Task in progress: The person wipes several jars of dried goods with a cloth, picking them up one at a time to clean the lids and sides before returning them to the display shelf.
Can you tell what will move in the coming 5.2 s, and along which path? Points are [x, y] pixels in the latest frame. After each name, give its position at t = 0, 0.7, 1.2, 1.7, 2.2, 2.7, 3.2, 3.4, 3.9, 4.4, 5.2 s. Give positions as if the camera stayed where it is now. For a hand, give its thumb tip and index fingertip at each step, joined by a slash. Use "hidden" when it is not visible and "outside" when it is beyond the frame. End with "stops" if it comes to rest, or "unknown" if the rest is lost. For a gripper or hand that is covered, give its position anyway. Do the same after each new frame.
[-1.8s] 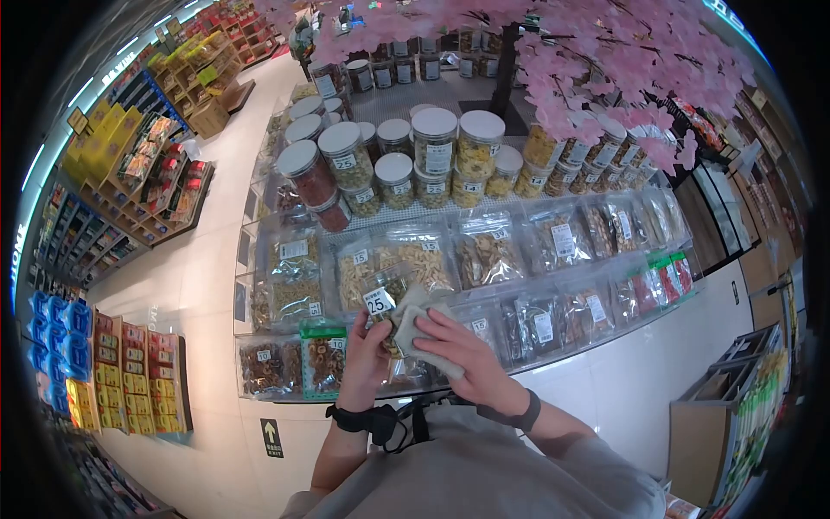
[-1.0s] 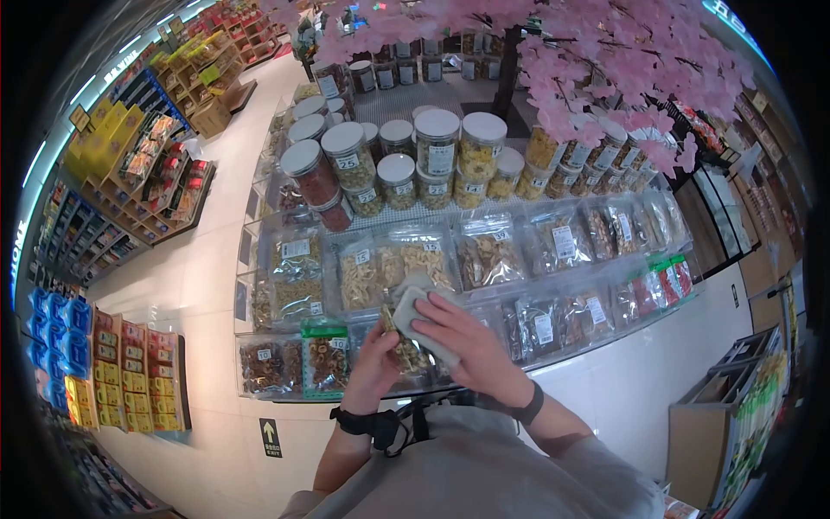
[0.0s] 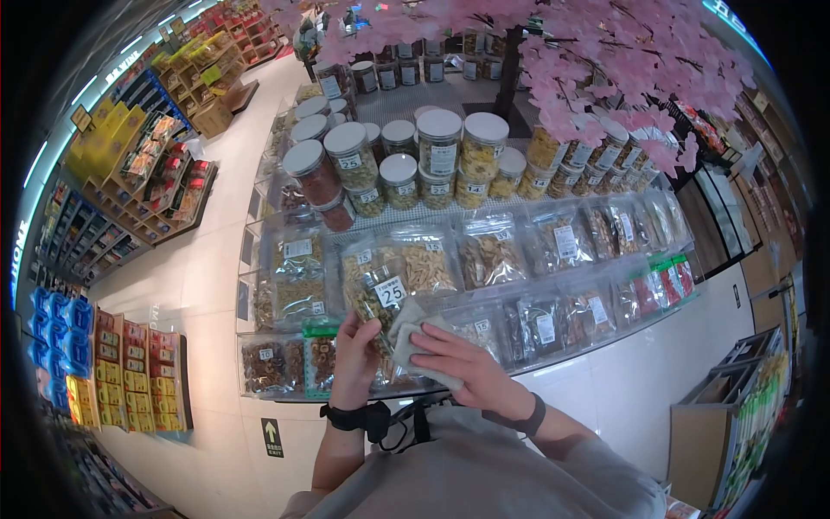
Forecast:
grey-green cleaning cloth: [415, 341] [452, 330] [417, 338] [424, 350] [426, 337] [450, 323] [438, 327] [414, 356] [416, 327] [442, 328] [434, 319]
clear jar of green dried buds with white lid: [384, 311] [405, 332] [397, 332] [395, 329] [398, 328] [417, 336] [418, 345] [377, 324] [395, 325] [394, 305] [412, 328]
left hand: [382, 324]/[376, 298] [370, 339]/[393, 309] [380, 332]/[400, 317] [382, 328]/[389, 310] [385, 326]/[392, 308] [389, 344]/[406, 320] [391, 345]/[407, 328] [365, 327]/[377, 309] [383, 330]/[389, 309] [364, 323]/[382, 301] [392, 333]/[395, 307]
right hand: [443, 368]/[414, 356] [460, 349]/[446, 323] [452, 369]/[420, 355] [461, 378]/[429, 364] [451, 364]/[428, 349] [467, 344]/[449, 324] [452, 353]/[431, 333] [439, 381]/[418, 368] [450, 358]/[422, 343] [462, 351]/[442, 334] [451, 339]/[429, 321]

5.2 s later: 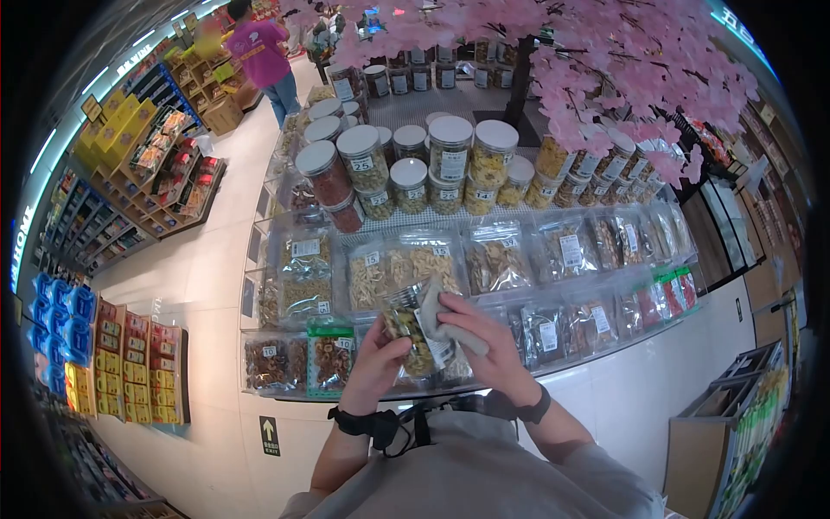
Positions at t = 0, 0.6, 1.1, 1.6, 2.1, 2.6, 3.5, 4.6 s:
grey-green cleaning cloth: [441, 320] [422, 348] [452, 331] [459, 323] [448, 319] [448, 316] [415, 199] [409, 204]
clear jar of green dried buds with white lid: [418, 330] [396, 306] [389, 299] [403, 304] [416, 315] [399, 281] [405, 169] [405, 150]
left hand: [398, 333]/[402, 309] [369, 311]/[408, 304] [377, 310]/[392, 296] [389, 318]/[393, 296] [406, 316]/[399, 304] [403, 288]/[382, 272] [404, 196]/[380, 164] [398, 199]/[381, 178]
right hand: [456, 341]/[436, 322] [438, 369]/[414, 351] [462, 354]/[447, 330] [481, 337]/[468, 310] [468, 351]/[446, 326] [475, 336]/[453, 319] [419, 206]/[404, 194] [415, 216]/[405, 198]

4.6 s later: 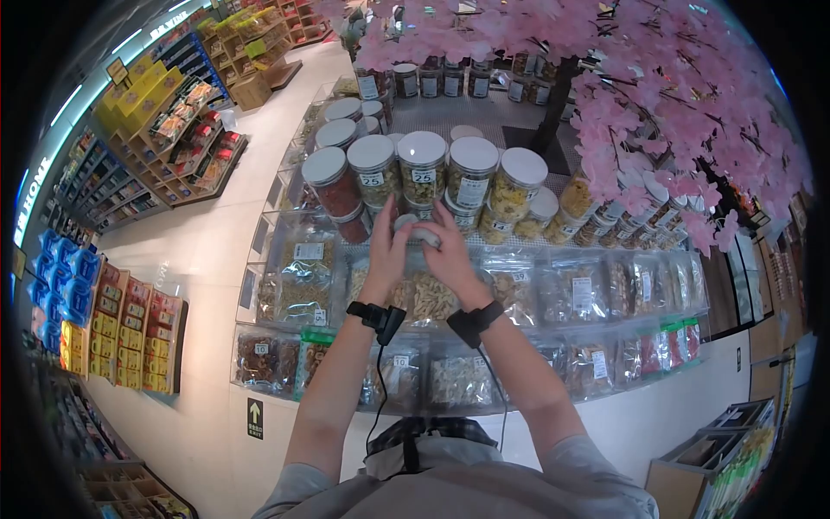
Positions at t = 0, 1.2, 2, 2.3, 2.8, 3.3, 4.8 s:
grey-green cleaning cloth: [418, 230] [365, 224] [338, 365] [395, 355] [348, 374] [331, 380] [323, 380]
clear jar of green dried buds with white lid: [375, 171] [375, 168] [334, 289] [325, 321] [350, 372] [348, 363] [333, 364]
left hand: [406, 224]/[392, 197] [376, 179]/[357, 127] [309, 302]/[311, 265] [334, 349]/[299, 300] [352, 387]/[324, 348] [357, 391]/[330, 344] [349, 390]/[319, 337]
right hand: [423, 243]/[414, 223] [369, 231]/[361, 213] [356, 378]/[335, 363] [387, 388]/[376, 356] [365, 401]/[343, 374] [350, 414]/[325, 393] [334, 411]/[316, 398]

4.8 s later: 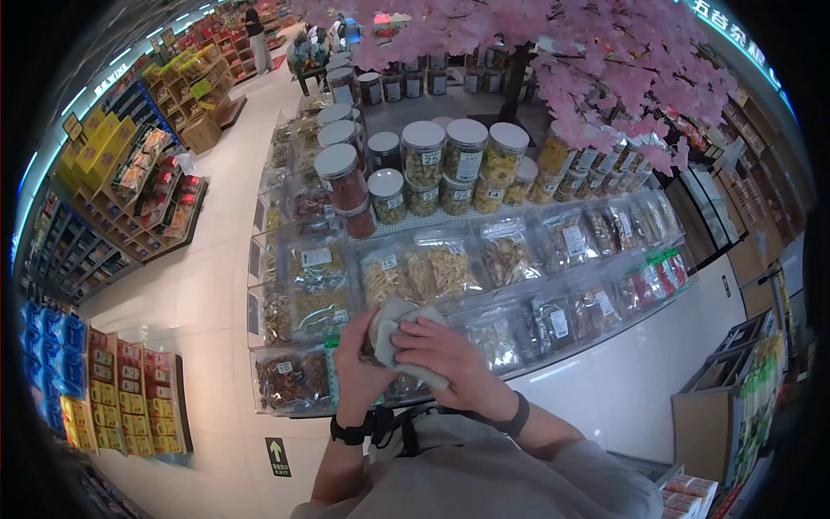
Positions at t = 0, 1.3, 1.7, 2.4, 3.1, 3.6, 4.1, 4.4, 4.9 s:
grey-green cleaning cloth: [402, 337] [424, 336] [455, 343] [428, 348] [420, 333] [412, 351] [433, 335] [406, 339] [401, 349]
clear jar of green dried buds with white lid: [384, 343] [400, 357] [400, 347] [392, 341] [400, 341] [388, 331] [400, 328] [381, 329] [379, 324]
left hand: [413, 356]/[373, 311] [379, 359]/[390, 332] [383, 339]/[383, 325] [381, 350]/[384, 322] [389, 346]/[386, 320] [383, 341]/[366, 316] [371, 343]/[389, 321] [372, 339]/[377, 315] [370, 338]/[367, 311]
right hand: [419, 368]/[401, 356] [436, 360]/[417, 341] [461, 349]/[448, 323] [450, 374]/[431, 359] [438, 356]/[418, 338] [430, 375]/[411, 361] [448, 354]/[432, 330] [428, 371]/[406, 352] [426, 375]/[403, 364]

